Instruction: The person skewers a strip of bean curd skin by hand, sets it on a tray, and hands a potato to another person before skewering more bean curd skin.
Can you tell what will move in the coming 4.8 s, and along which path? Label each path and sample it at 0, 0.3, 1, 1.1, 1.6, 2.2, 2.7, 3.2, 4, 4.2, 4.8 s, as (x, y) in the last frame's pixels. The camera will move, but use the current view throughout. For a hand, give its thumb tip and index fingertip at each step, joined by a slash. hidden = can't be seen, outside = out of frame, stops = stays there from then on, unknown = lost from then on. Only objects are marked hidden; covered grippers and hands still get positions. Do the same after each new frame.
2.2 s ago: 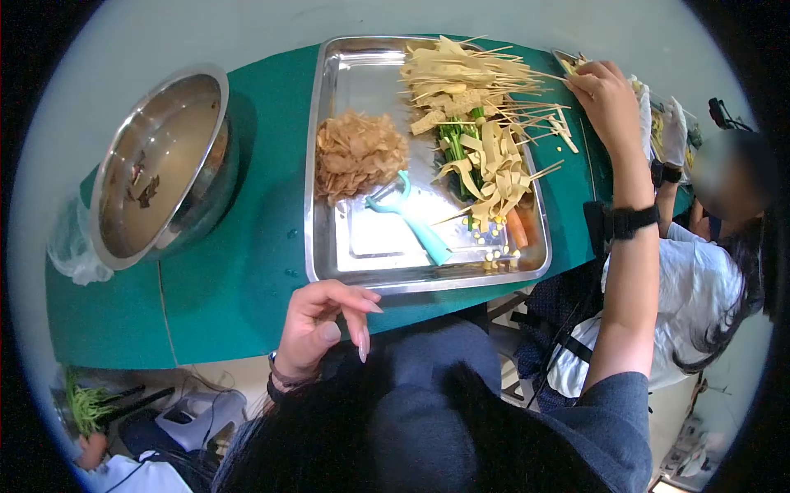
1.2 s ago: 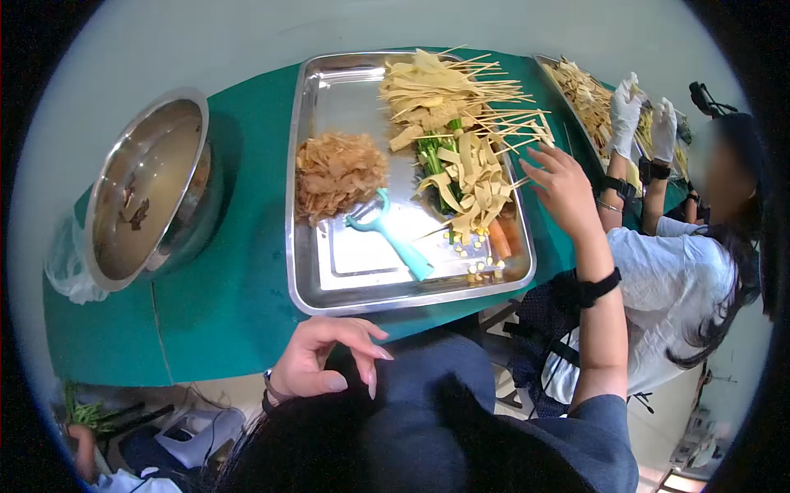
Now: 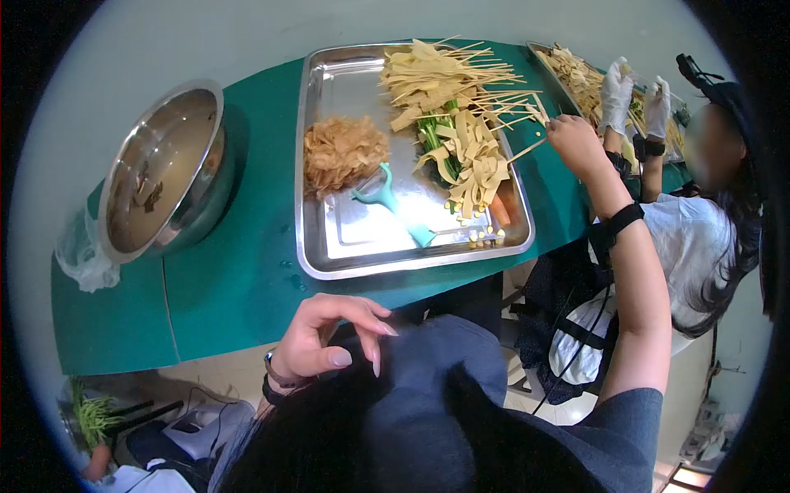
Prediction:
bamboo skewer: (526, 152) (530, 151) (533, 149) (534, 148) (548, 154) (578, 160) (529, 162) (317, 226) (313, 229) (314, 231) (341, 230)
left hand: (348, 359)/(382, 332) (324, 361)/(365, 327) (319, 366)/(358, 339) (320, 365)/(360, 336) (361, 355)/(397, 326) (394, 355)/(421, 330) (423, 319)/(447, 285) (338, 240)/(384, 256) (334, 249)/(378, 273) (334, 253)/(378, 277) (357, 258)/(394, 286)
right hand: (561, 140)/(557, 133) (568, 144)/(566, 141) (566, 150)/(564, 148) (568, 150)/(565, 147) (598, 148)/(592, 142) (646, 162)/(642, 154) (604, 265)/(604, 253) (483, 254)/(483, 248) (518, 160)/(516, 151) (522, 152)/(519, 140) (519, 148)/(517, 134)

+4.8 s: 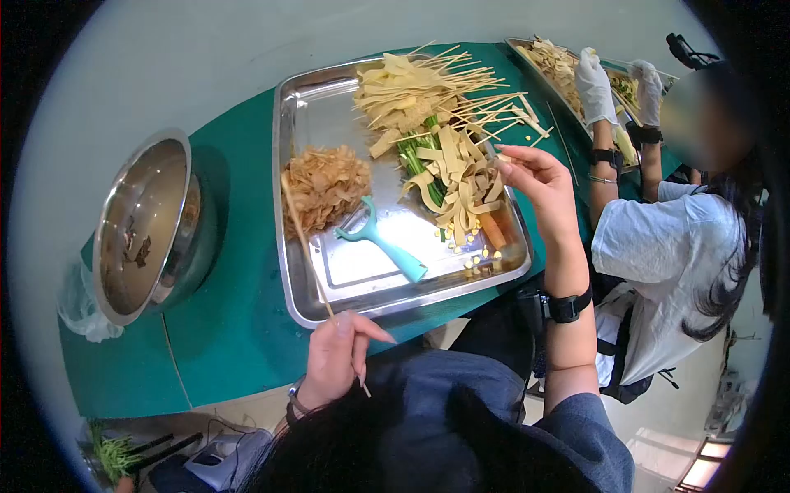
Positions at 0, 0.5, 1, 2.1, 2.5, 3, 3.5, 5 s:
bamboo skewer: (321, 288) (355, 271) (384, 261) (421, 270) (439, 309) (452, 319) (448, 321) (448, 328)
strip of bean curd skin: (499, 176) (493, 224) (433, 260) (449, 286) (504, 229) (519, 224) (521, 227) (514, 232)
left hand: (340, 318)/(383, 337) (370, 309)/(404, 306) (427, 303)/(433, 297) (430, 329)/(435, 331) (424, 343)/(442, 368) (433, 351)/(445, 374) (433, 347)/(448, 371) (432, 351)/(453, 379)
right hand: (507, 167)/(504, 151) (498, 222)/(502, 178) (456, 274)/(463, 243) (458, 292)/(444, 283) (507, 242)/(501, 221) (522, 239)/(514, 217) (523, 244)/(518, 220) (514, 248)/(512, 225)

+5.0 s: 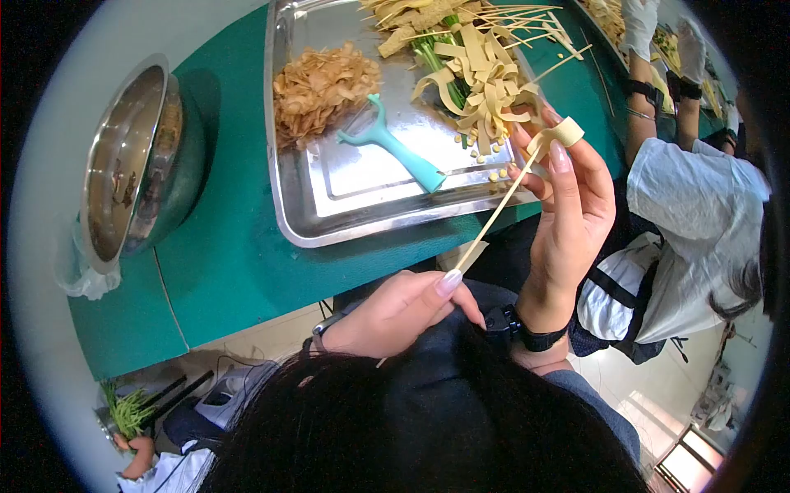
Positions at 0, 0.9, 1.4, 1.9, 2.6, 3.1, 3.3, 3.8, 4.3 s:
bamboo skewer: (472, 249) (469, 252) (466, 253) (463, 257) (457, 259) (458, 256) (458, 254) (459, 253) hidden
strip of bean curd skin: (562, 133) (563, 142) (551, 147) (537, 156) (540, 146) (534, 150) (530, 156) (536, 161) (538, 163)
left hand: (451, 278)/(474, 315) (449, 279)/(468, 317) (447, 276)/(469, 318) (444, 277)/(468, 321) (439, 279)/(462, 325) (438, 279)/(463, 323) (440, 278)/(461, 323) (436, 281)/(457, 326) unknown
right hand: (561, 153)/(558, 125) (559, 163)/(558, 135) (548, 163)/(545, 143) (541, 175)/(538, 159) (543, 175)/(542, 142) (543, 172)/(542, 140) (533, 169)/(541, 145) (530, 163)/(535, 144) (532, 173)/(532, 150)

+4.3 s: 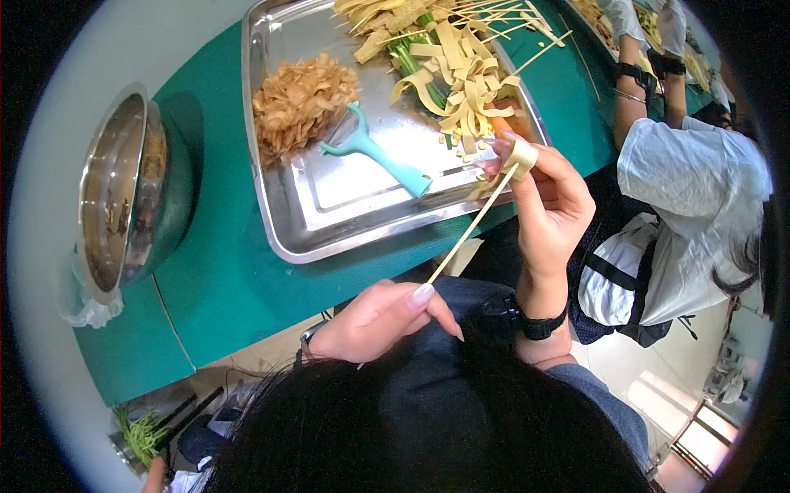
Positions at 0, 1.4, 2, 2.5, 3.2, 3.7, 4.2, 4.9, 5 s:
strip of bean curd skin: (521, 158) (524, 153) (520, 152) (509, 158) (503, 168) (493, 174) (483, 179) (502, 170) (506, 172)
right hand: (515, 169)/(514, 145) (531, 164)/(532, 132) (538, 160)/(534, 124) (530, 163)/(527, 135) (524, 174)/(524, 148) (528, 181)/(517, 165) (520, 186)/(508, 171) (546, 178)/(519, 129) (549, 167)/(499, 139)

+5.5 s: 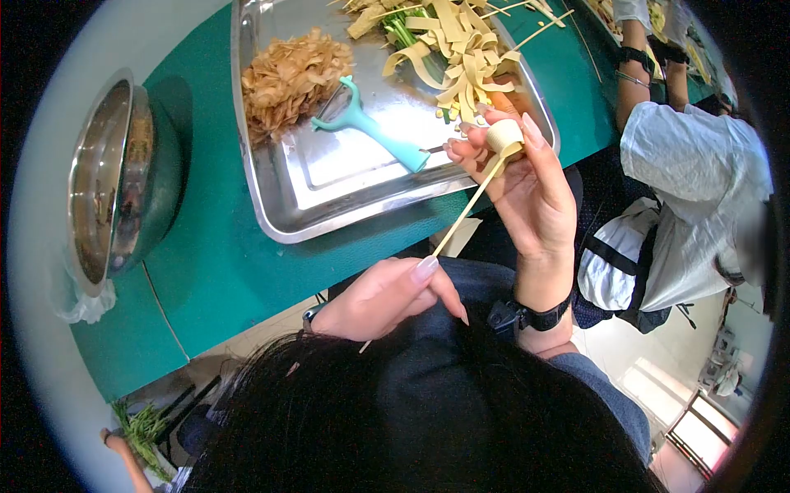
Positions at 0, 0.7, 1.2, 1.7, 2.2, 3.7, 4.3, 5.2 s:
bamboo skewer: (451, 233) (443, 231) (441, 223) (441, 209) (403, 227) (426, 199) (444, 202) (444, 193)
strip of bean curd skin: (504, 138) (484, 148) (458, 174) (424, 210) (410, 190) (418, 197) (458, 167) (459, 151)
left hand: (429, 262)/(456, 312) (427, 245)/(455, 305) (426, 244)/(457, 296) (414, 231)/(442, 296) (386, 224)/(422, 290) (394, 227)/(404, 303) (413, 227)/(439, 283) (425, 241)/(433, 274)
right hand: (536, 129)/(480, 112) (515, 135)/(461, 122) (488, 153)/(435, 151) (449, 185)/(405, 192) (474, 178)/(454, 160) (430, 232)/(430, 212) (457, 196)/(453, 175) (442, 211)/(433, 195)

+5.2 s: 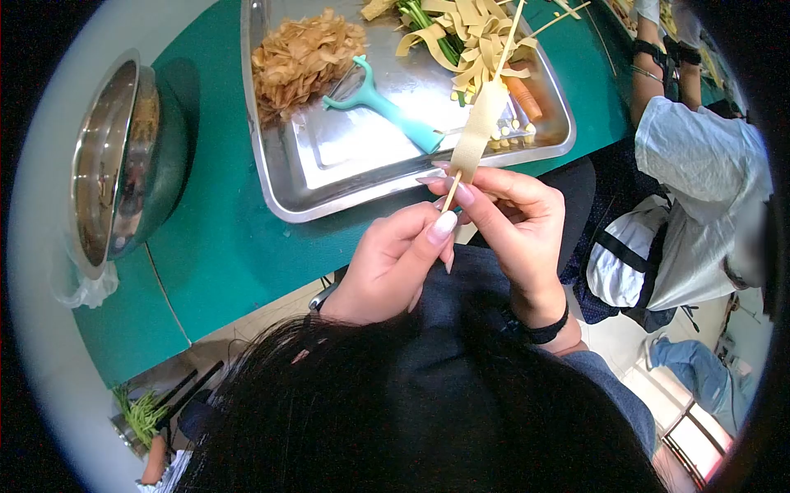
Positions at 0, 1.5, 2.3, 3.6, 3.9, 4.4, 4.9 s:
bamboo skewer: (462, 173) (510, 202) (514, 203) (500, 182) (506, 184) (505, 187) (505, 201)
strip of bean curd skin: (478, 131) (539, 171) (545, 169) (545, 134) (563, 133) (563, 154) (568, 167)
left hand: (441, 221)/(448, 257) (463, 262)/(458, 274) (467, 264)/(462, 278) (475, 239)/(468, 255) (475, 241)/(468, 257) (474, 243)/(468, 256) (473, 253)/(468, 263)
right hand: (459, 192)/(451, 175) (580, 138)/(552, 100) (588, 136)/(563, 97) (506, 168)/(485, 148) (525, 153)/(506, 127) (591, 152)/(519, 104) (583, 133)/(537, 113)

